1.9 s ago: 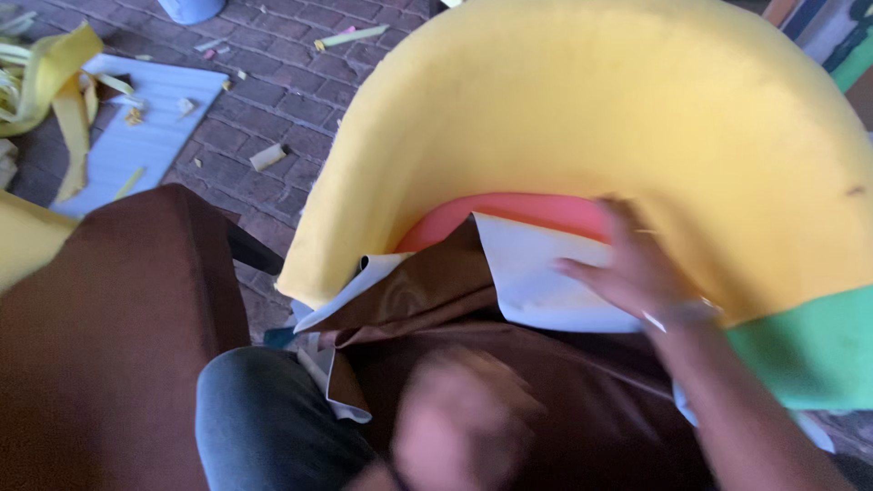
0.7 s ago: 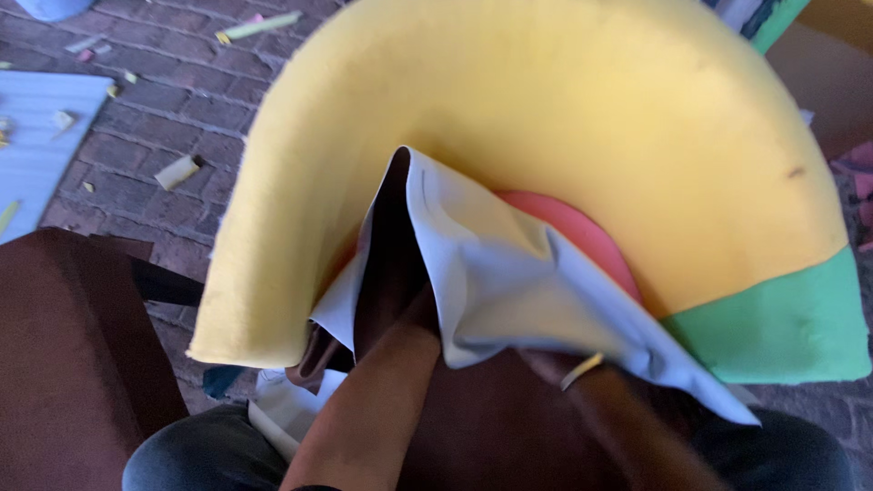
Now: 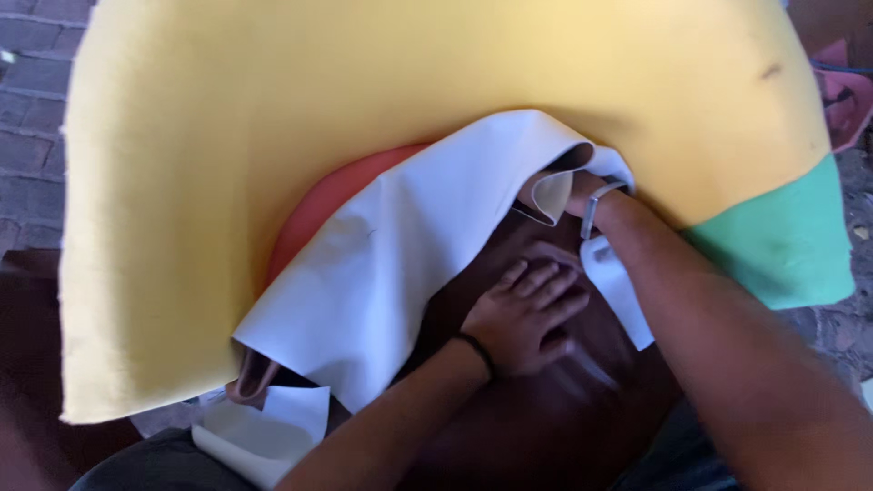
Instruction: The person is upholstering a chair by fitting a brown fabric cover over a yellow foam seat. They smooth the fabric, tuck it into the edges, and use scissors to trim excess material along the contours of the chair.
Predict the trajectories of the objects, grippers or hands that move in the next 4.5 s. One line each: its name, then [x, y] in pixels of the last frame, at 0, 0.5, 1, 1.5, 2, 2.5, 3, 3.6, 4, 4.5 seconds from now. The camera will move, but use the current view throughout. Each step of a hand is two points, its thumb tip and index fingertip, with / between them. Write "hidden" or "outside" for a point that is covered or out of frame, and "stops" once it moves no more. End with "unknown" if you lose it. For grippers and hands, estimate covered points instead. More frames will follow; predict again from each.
brown fabric cover with white backing: [464, 321] [466, 306] [478, 328] [472, 263] [470, 257] [450, 308] [415, 360] [385, 294] [409, 315] [408, 430]
left hand: [569, 345]/[580, 294] [579, 309]/[577, 274] [565, 304]/[560, 262] [540, 118]/[530, 102] [550, 76]/[539, 63] [440, 371]/[394, 325] [335, 324]/[319, 290] [346, 251]/[340, 237] [354, 258]/[342, 217] outside
right hand: [533, 190]/[546, 165] [554, 211]/[603, 141] [564, 287]/[554, 256] [473, 254]/[510, 197] [493, 213]/[502, 206] [480, 204]/[488, 177] [363, 329]/[336, 271] [362, 252]/[347, 197] [358, 248]/[359, 222] [398, 423]/[386, 359]

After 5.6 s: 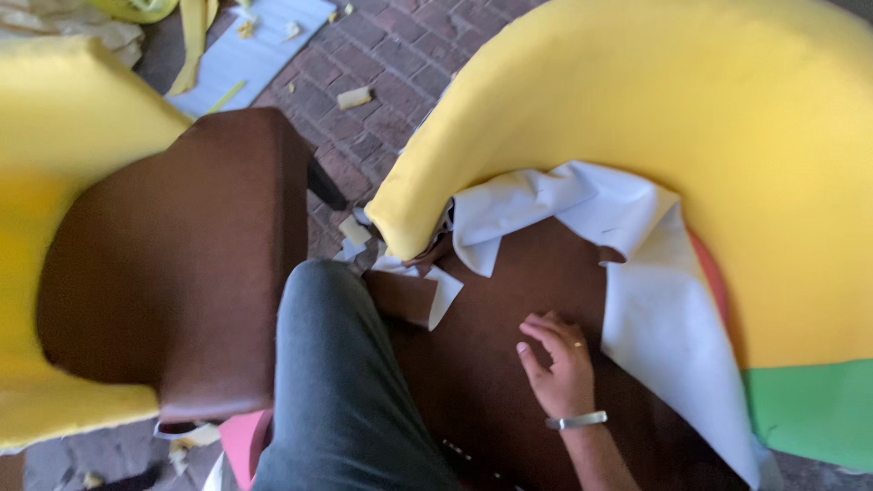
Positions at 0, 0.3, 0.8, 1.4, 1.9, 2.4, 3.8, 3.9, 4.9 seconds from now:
brown fabric cover with white backing: [546, 321] [546, 321] [566, 292] [553, 286] [563, 283] [561, 278] [563, 288] [565, 283] [558, 278]
large metal scissors: hidden [477, 297] [601, 323] [581, 350] stops
left hand: [321, 462]/[310, 438] [510, 300]/[492, 287] [568, 236]/[542, 199] [507, 205]/[514, 193] [525, 219]/[528, 200] [536, 235]/[532, 197] [496, 299]/[516, 237] [498, 283]/[514, 235] [520, 198]/[513, 181]
right hand: [520, 348]/[523, 331] [497, 401]/[489, 366] [577, 376]/[589, 373] [536, 277]/[553, 244] [594, 252]/[609, 260] [551, 203]/[554, 174] [513, 308]/[521, 276] [518, 293]/[523, 269] [527, 231]/[533, 212]

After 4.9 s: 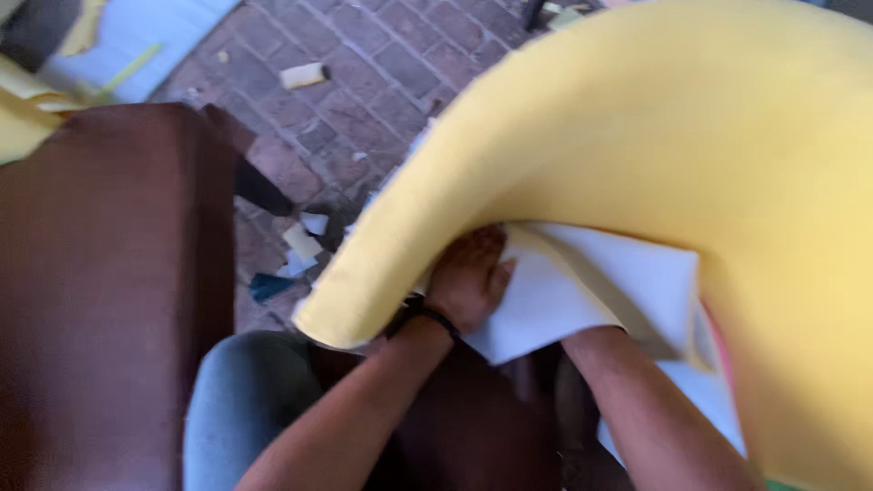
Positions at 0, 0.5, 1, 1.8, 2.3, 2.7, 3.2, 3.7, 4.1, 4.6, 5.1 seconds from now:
large metal scissors: [570, 443] [570, 443] [570, 443] [570, 443] [570, 441] [581, 429] [592, 437] [573, 385] [544, 322] [545, 310] [574, 279]
left hand: [507, 268]/[499, 237] [496, 272]/[498, 267] [516, 273]/[510, 229] [513, 262]/[504, 223] [512, 265]/[504, 220] [507, 261]/[503, 220] [504, 261]/[504, 225] [499, 258]/[499, 222] [497, 258]/[497, 220] [497, 259]/[495, 222] [503, 296]/[493, 256]
right hand: [511, 283]/[518, 259] [525, 395]/[512, 350] [518, 273]/[518, 230] [521, 262]/[510, 233] [544, 447]/[559, 428] [565, 480]/[581, 470] [585, 478]/[588, 483] [559, 421]/[575, 447] [543, 373]/[562, 402] [543, 347]/[557, 372] [593, 323]/[622, 330]

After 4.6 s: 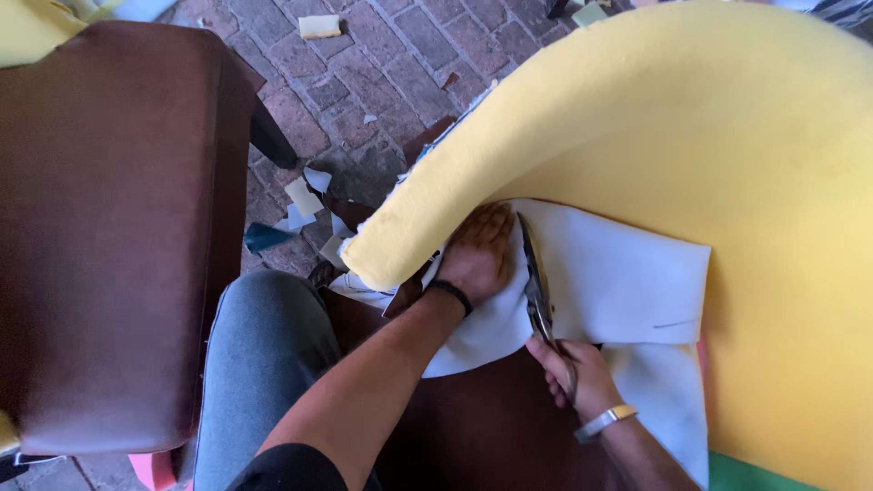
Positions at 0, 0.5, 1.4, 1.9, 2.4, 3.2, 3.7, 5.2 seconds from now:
brown fabric cover with white backing: [532, 348] [530, 349] [534, 354] [533, 361] [536, 364] [537, 360] [529, 366] [522, 353]
large metal scissors: [540, 307] [571, 282] [596, 326] [576, 318] [589, 339] [586, 391] stops
left hand: [505, 250]/[509, 213] [506, 285]/[503, 246] [511, 288]/[508, 266] [528, 301]/[525, 284] [510, 280]/[516, 246] [513, 289]/[502, 243] [476, 239]/[487, 210] [497, 238]/[491, 193]
right hand: [535, 341]/[543, 368] [586, 326]/[611, 337] [599, 372]/[619, 385] [586, 367]/[605, 378] [590, 388]/[623, 393] [544, 262]/[547, 226] [537, 240]/[540, 208] [515, 232]/[507, 207]

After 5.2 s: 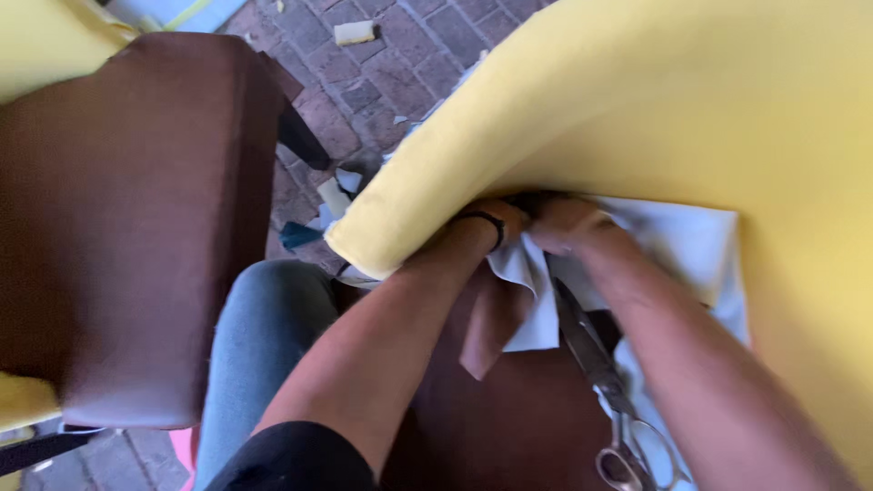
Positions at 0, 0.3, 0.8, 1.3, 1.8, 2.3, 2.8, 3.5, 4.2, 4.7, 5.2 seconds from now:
brown fabric cover with white backing: [539, 348] [532, 357] [528, 374] [510, 366] [502, 371] [497, 381] [502, 371] [497, 363] [495, 360] [501, 359] [497, 350]
large metal scissors: [610, 389] [610, 389] [610, 389] [610, 389] [597, 377] [634, 436] [475, 422] [467, 403] [445, 384] [474, 364] [485, 324]
left hand: [510, 232]/[503, 188] [480, 343]/[484, 285] [376, 307]/[379, 282] [391, 360]/[385, 317] [378, 350]/[385, 339] [384, 352]/[387, 344] [384, 346]/[389, 344] [380, 355]/[392, 354] [385, 359]/[384, 359] stops
right hand: [527, 225]/[519, 201] [532, 219]/[530, 193] [443, 290]/[434, 270] [492, 323]/[486, 296] [599, 419]/[624, 390] outside [469, 467]/[481, 480] [459, 456]/[473, 462] [434, 428]/[451, 449] [473, 412]/[493, 428] [498, 376]/[532, 378]

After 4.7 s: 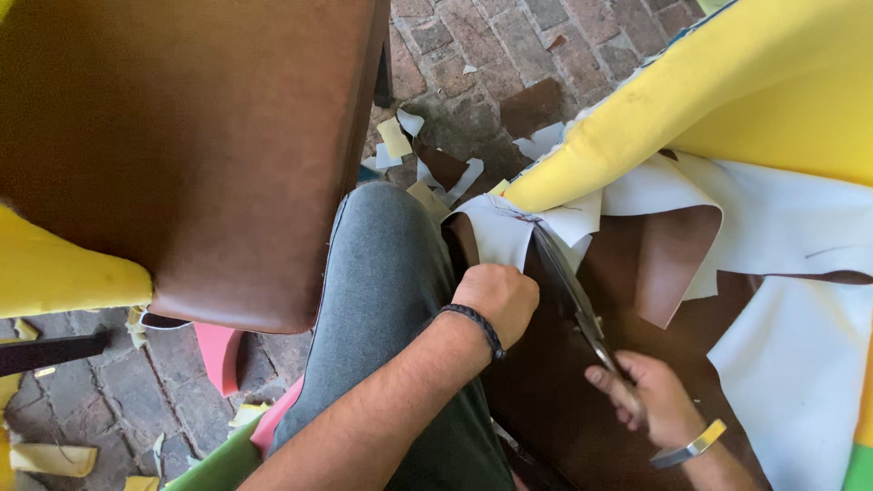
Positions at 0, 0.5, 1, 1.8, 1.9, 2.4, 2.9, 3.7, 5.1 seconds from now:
large metal scissors: [589, 327] [605, 289] [603, 276] [597, 354] [600, 363] [591, 378] [591, 378] [592, 365] [525, 327]
left hand: [513, 306]/[511, 308] [514, 303]/[510, 305] [515, 304]/[511, 309] [516, 264]/[484, 205] [506, 245]/[489, 185] [487, 205]/[496, 170] [485, 215]/[497, 201] [488, 231]/[504, 228] [497, 226]/[514, 218]
right hand: [587, 373]/[603, 391] [619, 341]/[654, 347] [620, 323]/[660, 322] [583, 402]/[610, 408] [582, 420]/[611, 408] [556, 259]/[579, 224] [582, 252]/[567, 237] [579, 432]/[609, 394] [508, 356]/[514, 396]

